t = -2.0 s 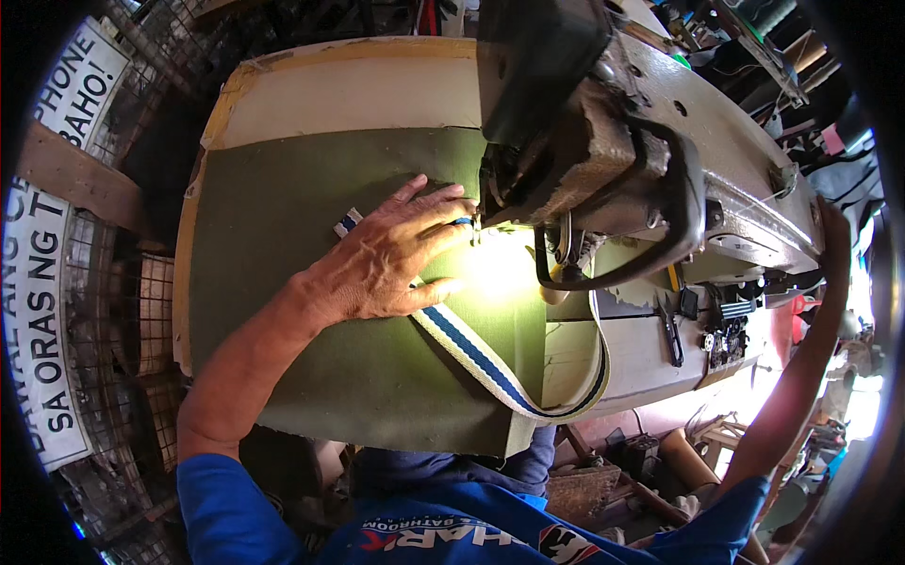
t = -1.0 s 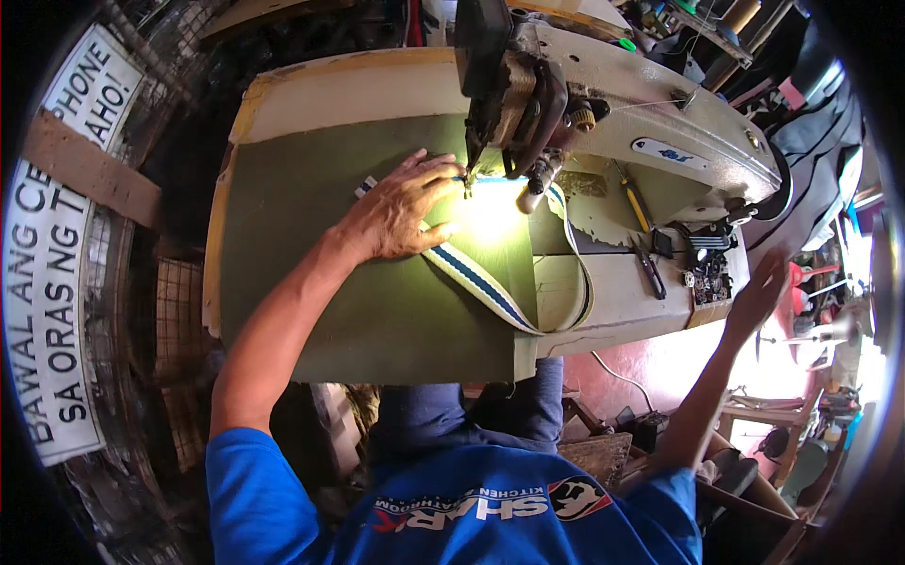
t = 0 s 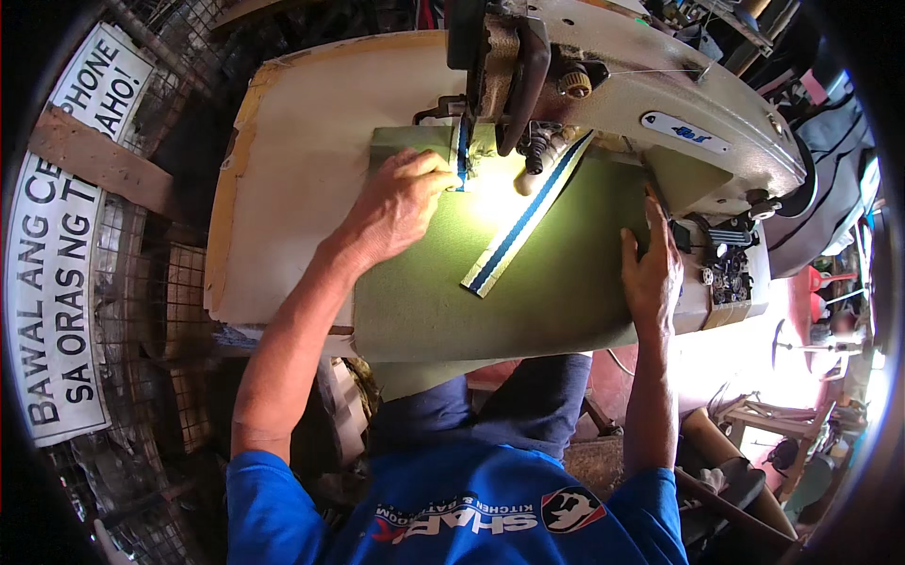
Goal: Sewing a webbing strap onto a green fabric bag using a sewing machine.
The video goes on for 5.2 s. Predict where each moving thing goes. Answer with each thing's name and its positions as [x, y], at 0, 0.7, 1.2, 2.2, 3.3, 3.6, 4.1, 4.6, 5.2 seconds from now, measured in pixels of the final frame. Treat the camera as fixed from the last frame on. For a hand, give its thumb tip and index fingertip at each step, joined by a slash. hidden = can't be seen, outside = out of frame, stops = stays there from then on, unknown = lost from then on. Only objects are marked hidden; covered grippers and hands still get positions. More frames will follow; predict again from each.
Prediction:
white and blue striped webbing strap: [559, 172] [461, 147] [459, 148] [459, 143] [521, 226] [520, 226] [519, 228] [534, 194] [428, 102]
left hand: [432, 190]/[448, 183] [429, 209]/[447, 169] [429, 217]/[452, 188] [453, 224]/[467, 188] [463, 214]/[463, 167] [466, 212]/[461, 163] [464, 215]/[463, 170] [463, 203]/[464, 160] [484, 215]/[459, 165]
right hand: [630, 231]/[651, 195] [500, 218]/[482, 187] [500, 225]/[480, 193] [507, 225]/[486, 195] [820, 213]/[823, 194] [815, 174]/[810, 145] [800, 214]/[814, 195] [648, 355]/[639, 350] [655, 298]/[654, 243]

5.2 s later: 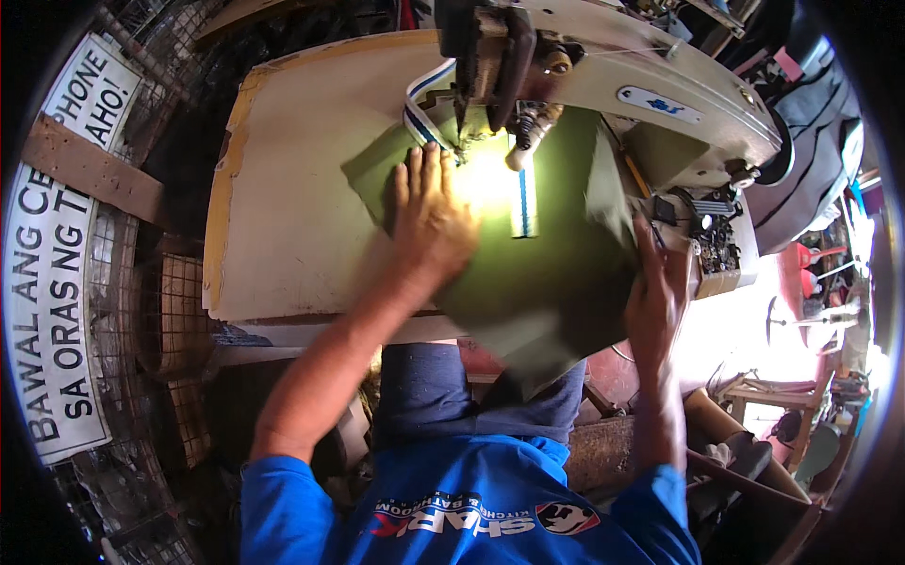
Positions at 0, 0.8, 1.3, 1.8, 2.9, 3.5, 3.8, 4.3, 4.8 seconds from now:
green fabric bag panel: [509, 233] [511, 178] [510, 181] [509, 177] [516, 161] [513, 167] [508, 168] [516, 168] [519, 165]
white and blue striped webbing strap: [417, 96] [336, 94] [337, 90] [339, 86] [329, 88] stops
sewing machine handwheel: [781, 148] [781, 148] [781, 148] [781, 148] [783, 124] [802, 145] [802, 139] [792, 157] [790, 144]
left hand: [476, 200]/[449, 155] [448, 190]/[458, 171] [448, 205]/[459, 182] [451, 207]/[456, 178] [453, 199]/[452, 151] stops
right hand: [646, 268]/[641, 214] [499, 208]/[483, 188] [495, 205]/[474, 177] [501, 202]/[496, 185] [773, 104]/[767, 92] [805, 151]/[804, 130] [797, 143]/[790, 114] [772, 185]/[784, 172] [797, 147]/[792, 153]

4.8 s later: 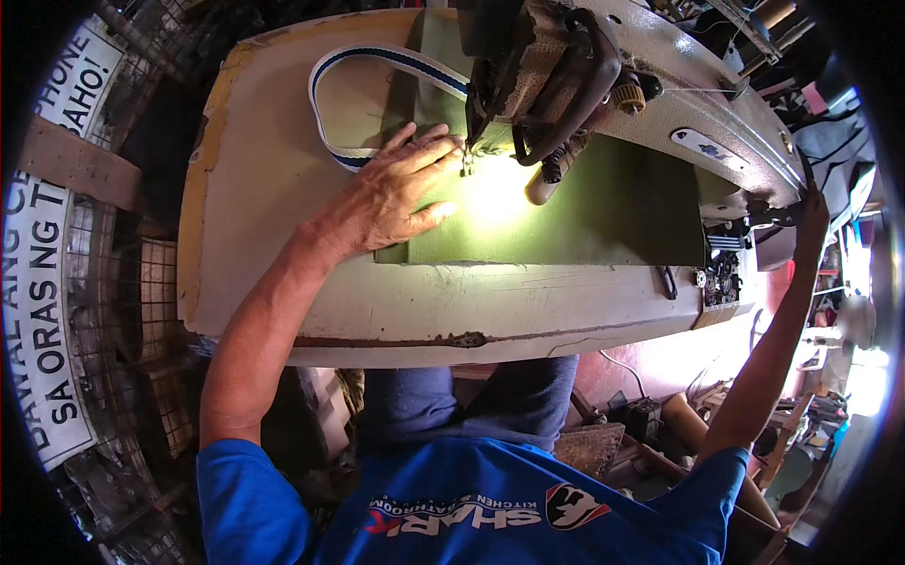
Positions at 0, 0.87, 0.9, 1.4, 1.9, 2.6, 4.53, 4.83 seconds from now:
green fabric bag panel: [530, 177] [517, 172] [515, 173] [387, 140] [395, 132] [387, 148] [399, 123] [396, 124]
white and blue striped webbing strap: [317, 71] [311, 68] [310, 66] [351, 372] [347, 376] [392, 406] [377, 388] [376, 388]
left hand: [447, 206]/[458, 156] [432, 96]/[442, 68] [427, 99]/[435, 69] [388, 199]/[374, 161] [443, 204]/[446, 195] [426, 228]/[472, 206] [417, 212]/[457, 193] [422, 170]/[453, 135]
right hand: [813, 186]/[806, 188] [663, 239]/[674, 216] [656, 232]/[663, 209] [516, 207]/[513, 186] [478, 204]/[483, 180] [510, 213]/[509, 198] [814, 150]/[820, 131] [796, 150]/[795, 137]

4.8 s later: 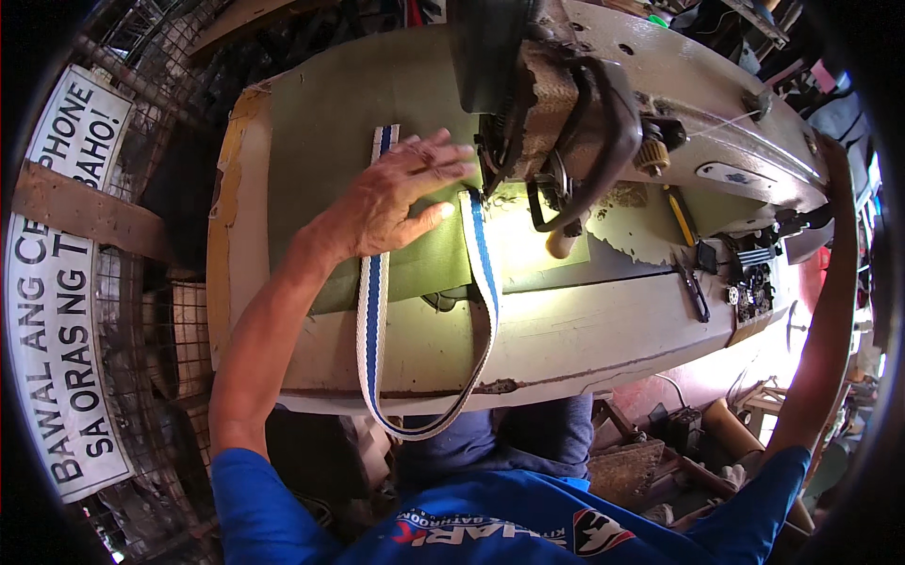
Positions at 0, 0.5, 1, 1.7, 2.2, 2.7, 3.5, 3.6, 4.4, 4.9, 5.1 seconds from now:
green fabric bag panel: [410, 169] [397, 308] [400, 288] [399, 286] [398, 283] [396, 287] [395, 281] [396, 281] stops
white and blue striped webbing strap: [410, 434] [617, 382] [648, 336] [650, 344] [644, 341] [647, 344] [631, 344] [632, 344] [639, 338] [639, 328] [639, 330]
sewing machine handwheel: [829, 162] [823, 160] [830, 170] [828, 175] [830, 192] stops
left hand: [442, 214]/[469, 176] [475, 290]/[461, 224] [451, 277]/[471, 229] [467, 284]/[474, 229] [467, 277]/[474, 221] [470, 280]/[474, 223] [462, 266]/[474, 215] [461, 265]/[474, 214] stops
right hand: [814, 137]/[812, 122] [804, 123]/[804, 122] [828, 174]/[826, 143] [831, 175]/[832, 147] [748, 280]/[761, 258] [743, 274]/[745, 260] [660, 286]/[659, 261] [680, 280]/[682, 254] [736, 282]/[752, 256] stops

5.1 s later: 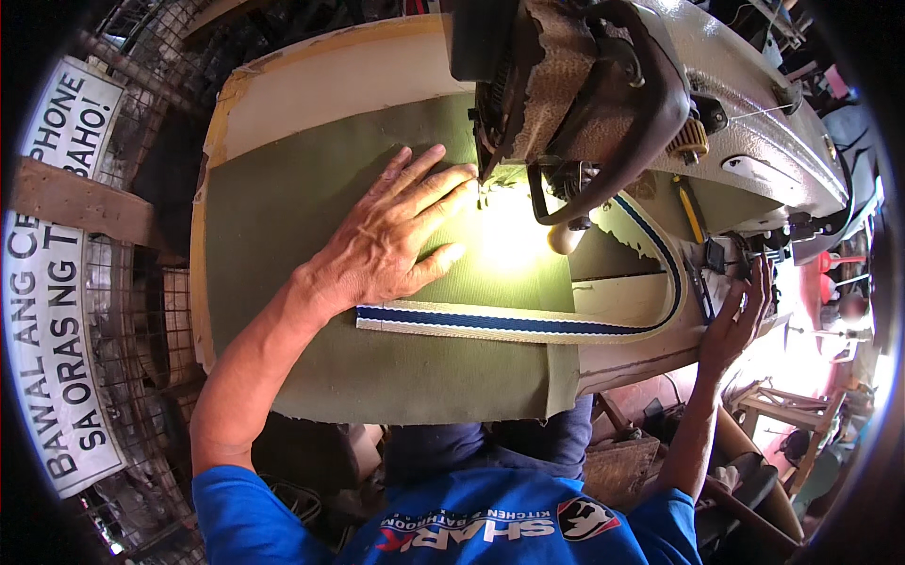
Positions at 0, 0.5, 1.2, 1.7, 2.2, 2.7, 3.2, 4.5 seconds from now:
green fabric bag panel: [389, 264] [385, 268] [379, 269] [384, 253] [378, 213] [406, 234] [400, 248] [400, 248]
white and blue striped webbing strap: [643, 332] [651, 325] [650, 325] [653, 305] [651, 245] [654, 240] [628, 220] [664, 245]
sewing machine handwheel: [844, 202] [844, 202] [839, 160] [843, 169] [840, 196] stops
left hand: [459, 249]/[468, 193] [462, 249]/[471, 194] [461, 220]/[465, 157] [452, 168]/[469, 132] [448, 121]/[465, 97] [420, 121]/[412, 90] [362, 231]/[366, 199] [549, 380]/[572, 343]
right hand: [743, 284]/[759, 259] [738, 279]/[744, 260] [843, 152]/[841, 127] [839, 155]/[839, 134] [839, 206]/[847, 189] [574, 275]/[566, 246] [583, 262]/[593, 244] [578, 385]/[582, 357]

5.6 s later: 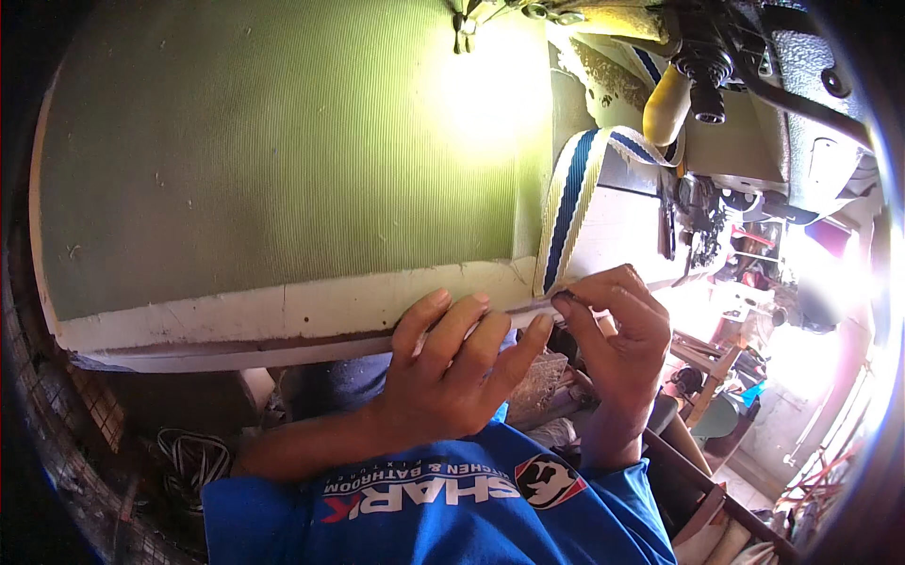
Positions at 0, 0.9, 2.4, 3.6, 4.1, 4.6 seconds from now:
green fabric bag panel: [297, 148] [297, 148] [297, 148] [297, 148] [297, 148] [258, 61]
white and blue striped webbing strap: [629, 141] [646, 157] [690, 195] [658, 159] [700, 195] [704, 169]
left hand: [512, 355]/[540, 328] [494, 322]/[540, 289] [503, 310]/[524, 305] [384, 71]/[389, 64] [462, 215]/[468, 203] [379, 133]/[401, 55]
right hand: [564, 305]/[569, 287] [549, 279]/[587, 261] [524, 316]/[552, 301] [593, 156]/[605, 127] [510, 239]/[514, 201] [496, 139]/[496, 124]

